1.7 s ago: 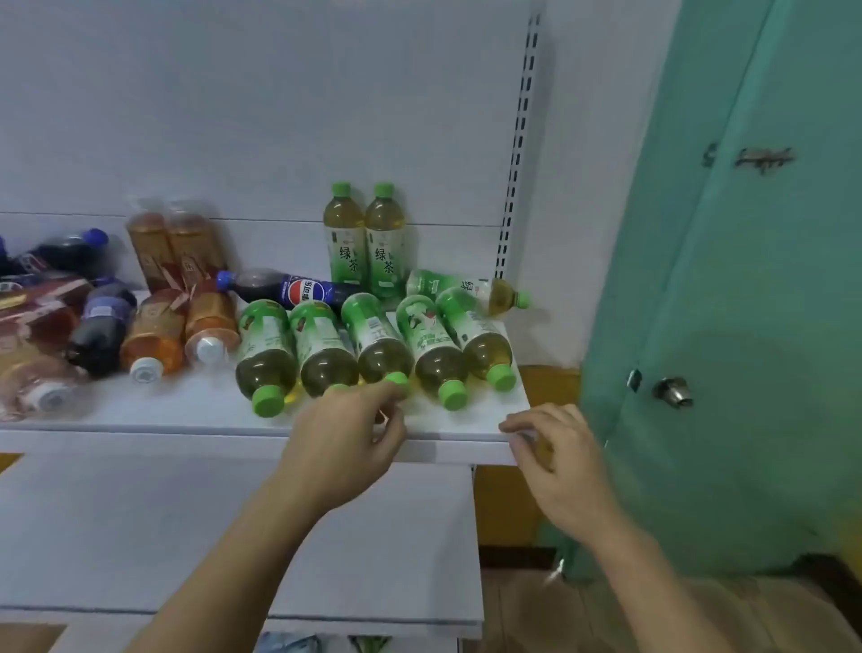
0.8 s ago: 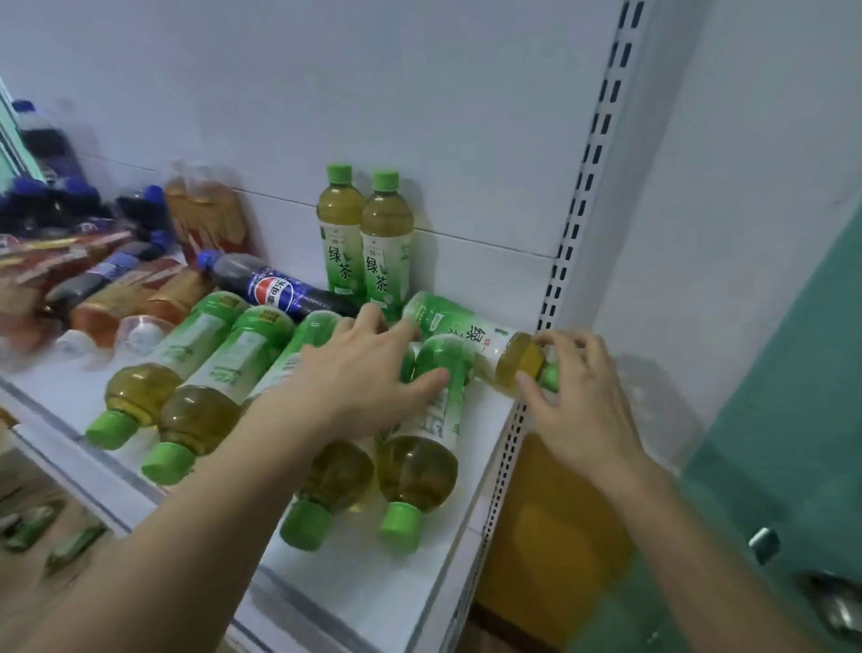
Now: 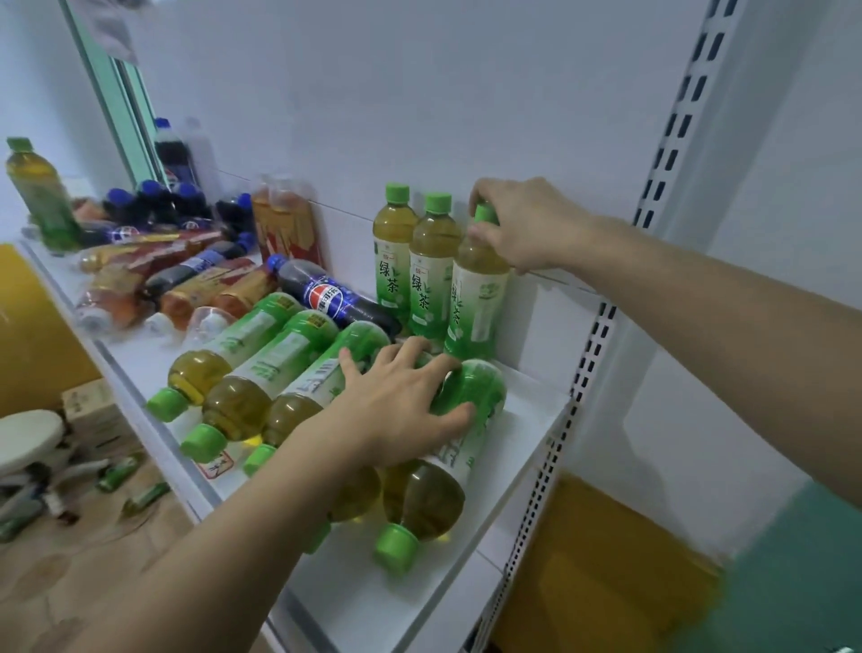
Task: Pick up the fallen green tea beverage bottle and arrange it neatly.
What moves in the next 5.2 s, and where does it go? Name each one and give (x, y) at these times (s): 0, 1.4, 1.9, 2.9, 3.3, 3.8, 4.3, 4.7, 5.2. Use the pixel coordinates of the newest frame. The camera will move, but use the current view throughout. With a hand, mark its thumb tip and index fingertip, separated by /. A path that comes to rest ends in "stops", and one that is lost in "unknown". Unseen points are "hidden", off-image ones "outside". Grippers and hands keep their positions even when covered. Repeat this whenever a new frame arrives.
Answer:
green tea bottle: (478, 285) (470, 257) stops
green tea bottle: (444, 455) (495, 321) (544, 255) stops
green tea bottle: (353, 487) (353, 487) (359, 425) (428, 331) (383, 312) stops
green tea bottle: (319, 390) (319, 390) (319, 390) (319, 390) (327, 391) (308, 312) (317, 296) stops
green tea bottle: (263, 381) (263, 381) (263, 381) (263, 381) (263, 381) (263, 381) (263, 381) (262, 376) (294, 291)
left hand: (475, 401)/(462, 358) (335, 378)/(373, 344) (334, 374)/(363, 337) (293, 373)/(334, 346) (276, 342)/(320, 330) (275, 343)/(322, 322) (256, 334)/(306, 324) (233, 326)/(246, 341) (217, 327)/(227, 344)
right hand: (463, 226)/(471, 215) (499, 243)/(523, 198) (319, 488)/(298, 476) (406, 237)/(401, 235) (316, 486)/(252, 445) (287, 257)/(289, 246) (275, 259)/(285, 220) (190, 424)/(194, 398) (275, 219)/(284, 219)

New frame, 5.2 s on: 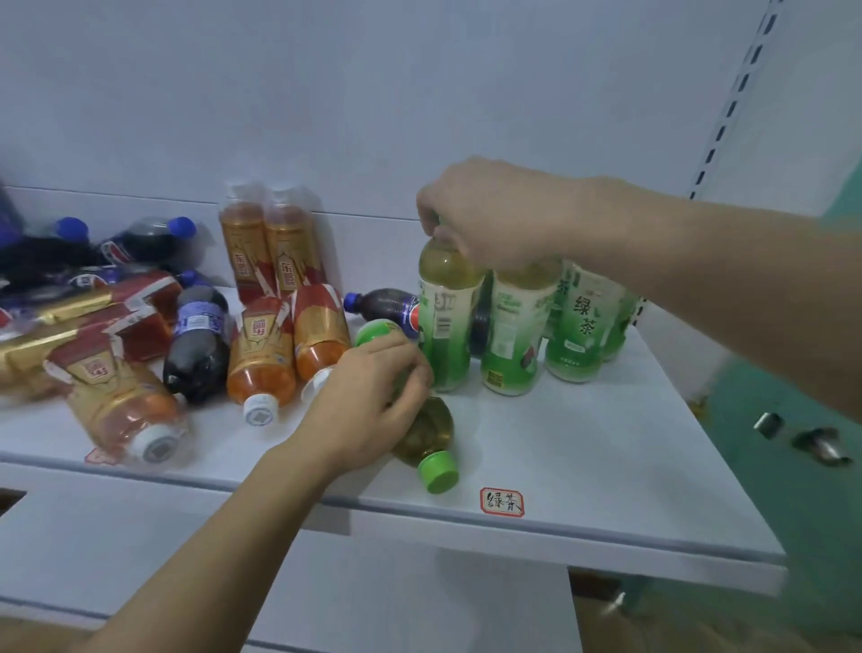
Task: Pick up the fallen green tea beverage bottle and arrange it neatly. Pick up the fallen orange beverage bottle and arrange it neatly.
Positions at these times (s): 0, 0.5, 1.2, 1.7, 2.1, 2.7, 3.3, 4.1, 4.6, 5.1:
green tea bottle: (448, 307) (436, 291) stops
green tea bottle: (411, 411) (409, 399) (409, 399) (409, 399) (400, 389) (454, 342) (463, 334) (470, 338) stops
Pepsi bottle: (393, 308) (393, 308) (382, 253) (358, 249) (361, 229) stops
orange drink bottle: (321, 337) (321, 337) (321, 337) (321, 337) (321, 337) (321, 337) (321, 337) (321, 337) (304, 326) (315, 323)
left hand: (425, 369)/(430, 384) (317, 317)/(328, 304) (302, 326)/(331, 300) (300, 324)/(329, 301) (298, 350)/(332, 326) (427, 408)/(426, 353) (463, 415)/(437, 354) (251, 340)/(288, 333) (230, 333)/(277, 310) (296, 357)/(334, 318)
right hand: (445, 232)/(438, 230) (366, 241)/(366, 236) (339, 196)/(372, 183) (333, 224)/(380, 187) (359, 434)/(404, 367) (413, 325)/(442, 282) (463, 279)/(485, 243) (311, 403)/(338, 356) (289, 369)/(298, 305) (273, 346)/(297, 287)

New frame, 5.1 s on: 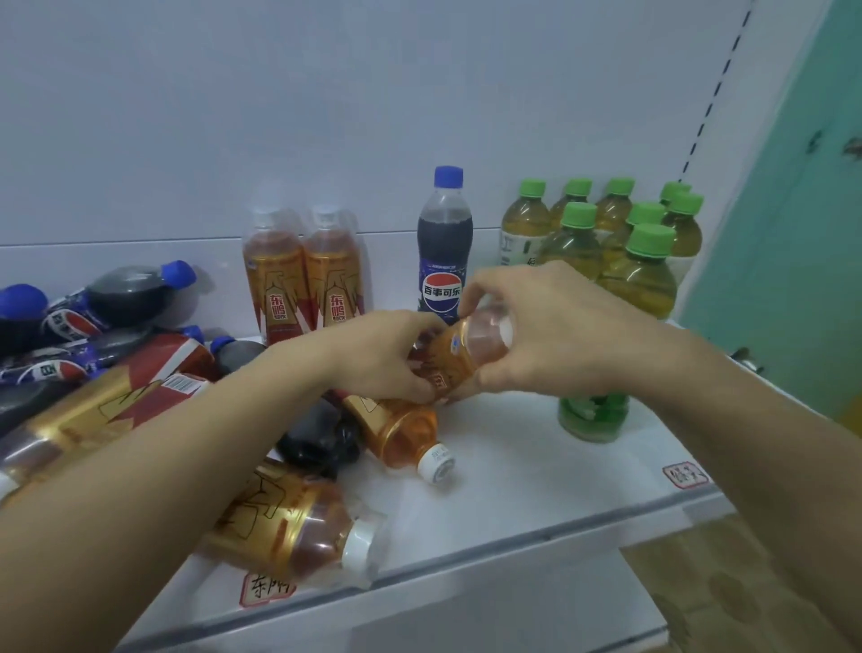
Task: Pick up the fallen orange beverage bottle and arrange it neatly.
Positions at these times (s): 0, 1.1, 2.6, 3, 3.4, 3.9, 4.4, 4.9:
orange drink bottle: (458, 353) (430, 306) stops
orange drink bottle: (395, 424) (396, 401) (473, 344) stops
Pepsi bottle: (290, 404) (290, 404) (290, 404) (308, 391) (280, 308) (266, 321) stops
orange drink bottle: (269, 518) (269, 518) (269, 518) (269, 518) (269, 518) (269, 518) (293, 467) (321, 376)
left hand: (438, 395)/(451, 344) (362, 388)/(359, 345) (163, 386)/(167, 347) (172, 392)/(171, 344) (165, 395)/(166, 342) (166, 393)/(169, 345) (165, 394)/(170, 346) (153, 387)/(167, 357)
right hand: (467, 387)/(457, 317) (406, 449)/(441, 397) (281, 392)/(290, 348) (241, 386)/(285, 354) (253, 322)/(307, 259) (189, 497)/(239, 406) (276, 521)/(349, 406) (290, 361)/(337, 263)

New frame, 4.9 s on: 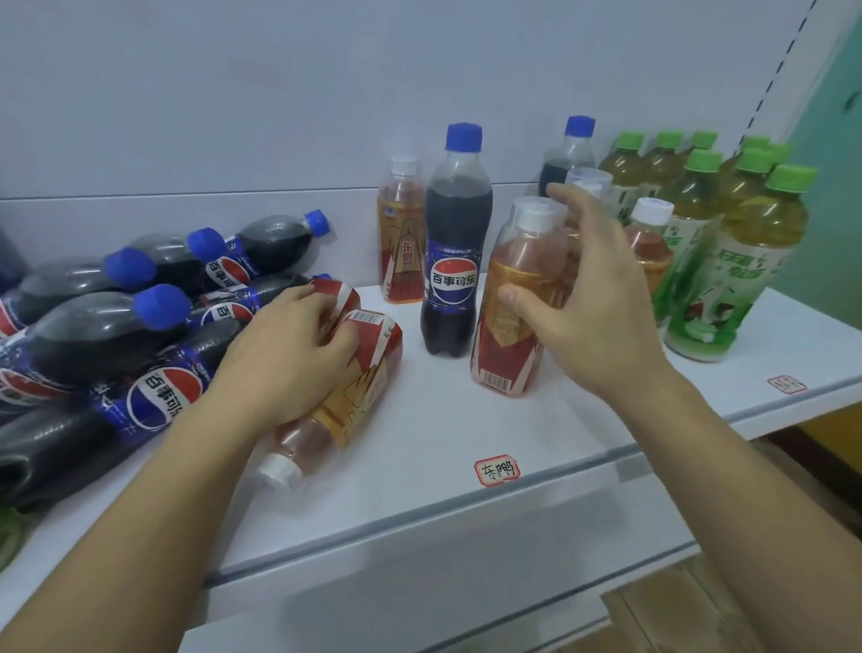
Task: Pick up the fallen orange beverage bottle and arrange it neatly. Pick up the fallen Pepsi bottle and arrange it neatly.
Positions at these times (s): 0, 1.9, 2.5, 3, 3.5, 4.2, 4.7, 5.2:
orange drink bottle: (520, 299) (504, 326) stops
orange drink bottle: (333, 299) (281, 340) (287, 307) (292, 278) stops
left hand: (359, 315)/(345, 294) (228, 494)/(211, 444) (228, 496)/(212, 442) (197, 514)/(197, 489) outside outside outside outside
right hand: (505, 284)/(553, 195) (275, 367)/(209, 323) unknown

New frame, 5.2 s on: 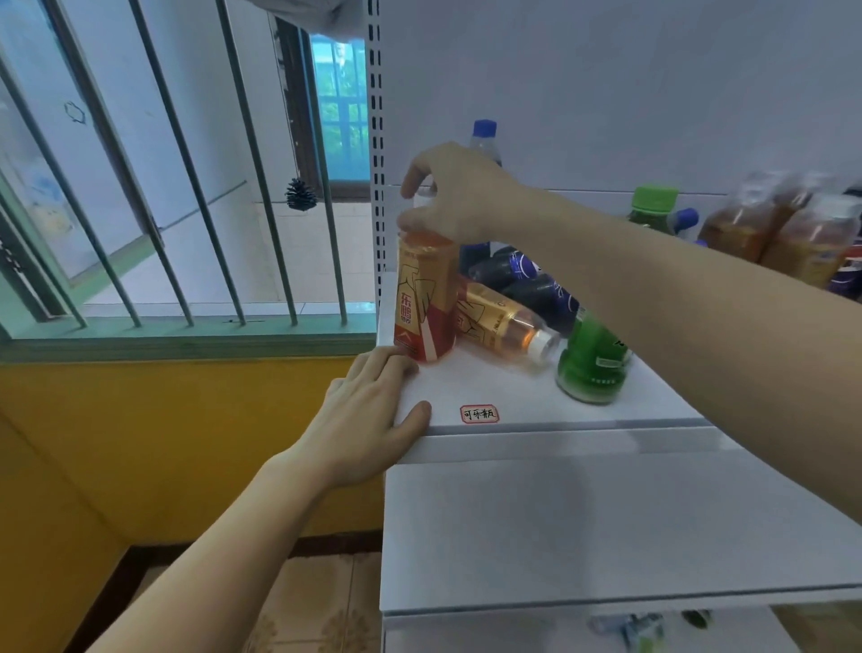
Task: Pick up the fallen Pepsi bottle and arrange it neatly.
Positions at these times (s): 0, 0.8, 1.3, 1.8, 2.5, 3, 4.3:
orange drink bottle: (501, 323) (476, 290) (473, 275) (470, 260) stops
green tea bottle: (613, 316) (613, 316) (613, 316) (613, 316) (613, 295) stops
left hand: (430, 398)/(419, 366) (436, 378)/(405, 357) (441, 377)/(406, 352) (489, 390)/(476, 385) (535, 371)/(523, 347) (550, 370)/(530, 351) (531, 365)/(507, 351)
right hand: (393, 210)/(400, 188) (492, 305)/(499, 265) unknown

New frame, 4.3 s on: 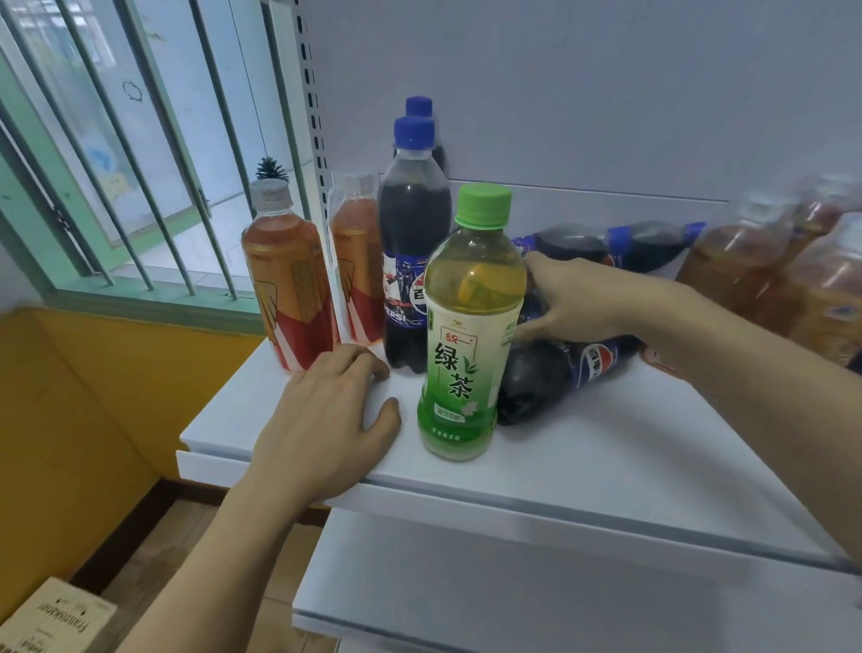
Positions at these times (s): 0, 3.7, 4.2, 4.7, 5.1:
Pepsi bottle: (649, 245) (536, 190) (514, 158) stops
Pepsi bottle: hidden (592, 295) (592, 295) (570, 260) (550, 228)
left hand: (397, 396)/(389, 372) (397, 396)/(390, 357) stops
right hand: (502, 339)/(519, 292) (542, 169)/(559, 144) (589, 173)/(588, 163) unknown

